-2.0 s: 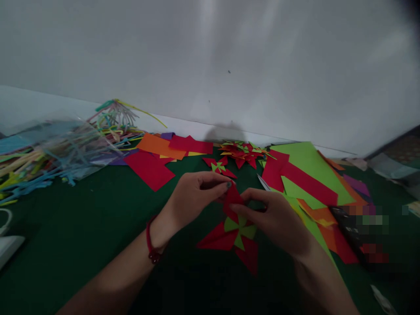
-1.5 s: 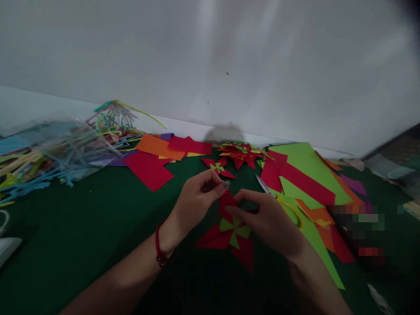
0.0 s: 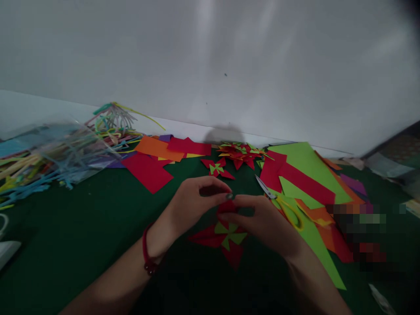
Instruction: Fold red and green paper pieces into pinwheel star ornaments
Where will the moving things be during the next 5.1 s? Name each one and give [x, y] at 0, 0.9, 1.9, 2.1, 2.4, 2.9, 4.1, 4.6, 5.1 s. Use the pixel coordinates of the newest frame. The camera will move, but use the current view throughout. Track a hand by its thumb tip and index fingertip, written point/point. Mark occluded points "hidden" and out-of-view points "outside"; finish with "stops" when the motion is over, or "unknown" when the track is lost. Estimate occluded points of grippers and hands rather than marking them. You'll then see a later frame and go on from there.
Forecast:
red and green paper pinwheel star: [229, 234] [230, 217] [227, 221] [227, 221] [228, 221] [229, 221] [230, 229] [233, 225] [226, 212]
left hand: [231, 194]/[232, 194] [230, 191]/[231, 191] [208, 247]/[208, 244] [208, 246]/[207, 245] [205, 243]/[206, 246] [206, 243]/[206, 246] [205, 243]/[206, 237] [230, 230]/[221, 223] [232, 193]/[233, 192]
right hand: [226, 216]/[222, 216] [230, 204]/[224, 199] [215, 241]/[215, 238] [214, 240]/[216, 238] [214, 239]/[216, 239] [216, 238]/[217, 238] [239, 220]/[233, 216] [250, 211]/[254, 197] [242, 192]/[242, 178]

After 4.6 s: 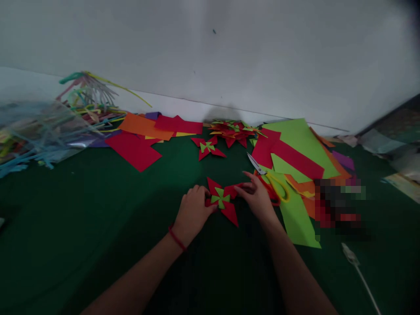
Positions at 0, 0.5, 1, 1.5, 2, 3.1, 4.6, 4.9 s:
red and green paper pinwheel star: [220, 199] [210, 184] [203, 181] [208, 186] [208, 190] [209, 192] [209, 185] [208, 184]
left hand: [217, 203]/[210, 198] [216, 165]/[219, 164] [213, 155]/[215, 159] [217, 162]/[217, 163] [219, 166]/[217, 167] [222, 156]/[222, 167] [222, 150]/[222, 151] [219, 151]/[222, 157]
right hand: [237, 185]/[243, 172] [226, 163]/[227, 150] [229, 153]/[218, 146] [231, 154]/[222, 147] [230, 155]/[224, 152] [229, 154]/[223, 153] [227, 156]/[221, 160] [224, 162]/[218, 158]

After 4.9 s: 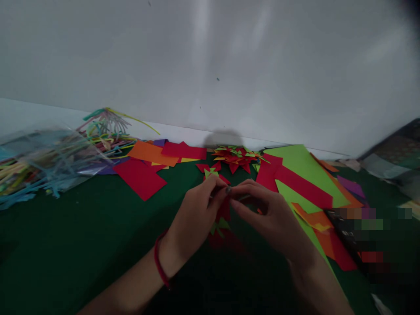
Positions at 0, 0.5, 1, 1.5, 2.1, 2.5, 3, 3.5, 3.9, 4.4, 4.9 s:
red and green paper pinwheel star: [218, 226] [222, 231] [224, 236] [226, 240] [227, 246] [227, 247] [225, 206] [234, 227] [233, 226] [233, 229] [233, 230]
left hand: [228, 189]/[230, 195] [226, 186]/[228, 197] [229, 199]/[234, 205] [231, 202]/[235, 208] [231, 201]/[235, 210] [231, 201]/[236, 210] [226, 196]/[231, 195] [221, 242]/[229, 238] [208, 239]/[213, 239] [208, 238]/[207, 243] [205, 236]/[204, 241]
right hand: [233, 202]/[227, 197] [235, 199]/[231, 194] [243, 195]/[239, 191] [243, 196]/[242, 194] [246, 194]/[239, 189] [247, 194]/[238, 185] [237, 204]/[236, 184] [234, 242]/[223, 229] [222, 242]/[217, 236] [217, 239]/[219, 239] [217, 236]/[218, 236]

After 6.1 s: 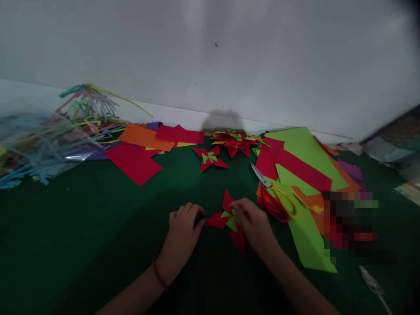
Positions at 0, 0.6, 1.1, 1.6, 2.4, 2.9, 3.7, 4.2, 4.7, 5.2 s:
red and green paper pinwheel star: [230, 220] [245, 221] [232, 213] [233, 214] [232, 204] [221, 207] [224, 205] [223, 206] [223, 206] [220, 203]
left hand: [201, 218]/[204, 216] [246, 228]/[247, 217] [226, 221]/[237, 207] [231, 219]/[239, 202] [220, 209]/[205, 185] [217, 210]/[215, 199] [218, 213]/[219, 207] [218, 213]/[217, 207] [214, 206]/[216, 207] [213, 206]/[214, 204]
right hand: [236, 207]/[231, 208] [256, 209]/[251, 205] [246, 214]/[245, 208] [245, 216]/[247, 206] [235, 208]/[243, 198] [230, 204]/[227, 199] [232, 202]/[231, 199] [231, 203]/[229, 200] [231, 204]/[229, 201] [234, 202]/[227, 202]

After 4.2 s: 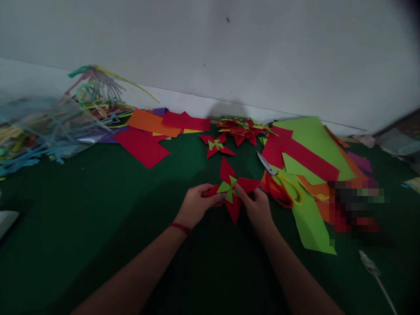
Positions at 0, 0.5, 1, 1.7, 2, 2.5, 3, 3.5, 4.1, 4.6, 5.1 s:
red and green paper pinwheel star: [230, 189] [229, 189] [227, 186] [217, 181] [215, 181] [223, 195] [228, 202] [223, 204] [224, 206] [224, 207] [226, 213]
left hand: [225, 195]/[224, 190] [221, 188]/[223, 190] [220, 188]/[221, 188] [219, 187]/[217, 184] [220, 188]/[218, 184] [228, 201]/[226, 198] [230, 202]/[230, 200] [226, 197]/[225, 201] [228, 198]/[226, 202] [227, 199]/[226, 201] [231, 205]/[229, 208]
right hand: [238, 187]/[236, 185] [237, 187]/[236, 186] [241, 185]/[234, 186] [230, 195]/[227, 197] [229, 198]/[227, 201] [242, 188]/[238, 191] [238, 192]/[236, 195] [234, 193]/[234, 198] [243, 187]/[240, 203] [244, 186]/[244, 200] [239, 195]/[249, 207]

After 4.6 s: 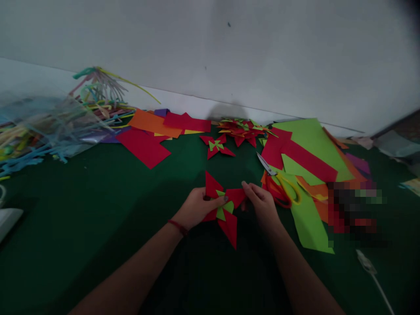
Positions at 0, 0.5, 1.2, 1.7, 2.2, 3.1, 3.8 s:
left hand: [227, 198]/[226, 200] [231, 204]/[229, 207] [229, 199]/[228, 201] [219, 184]/[226, 188] [224, 189]/[232, 189] [218, 185]/[228, 186] [204, 171]/[212, 169]
right hand: [244, 186]/[243, 199] [239, 194]/[249, 206] [246, 187]/[246, 205] [231, 200]/[228, 201] [229, 201]/[226, 195] [229, 206]/[230, 204] [229, 205]/[229, 202]

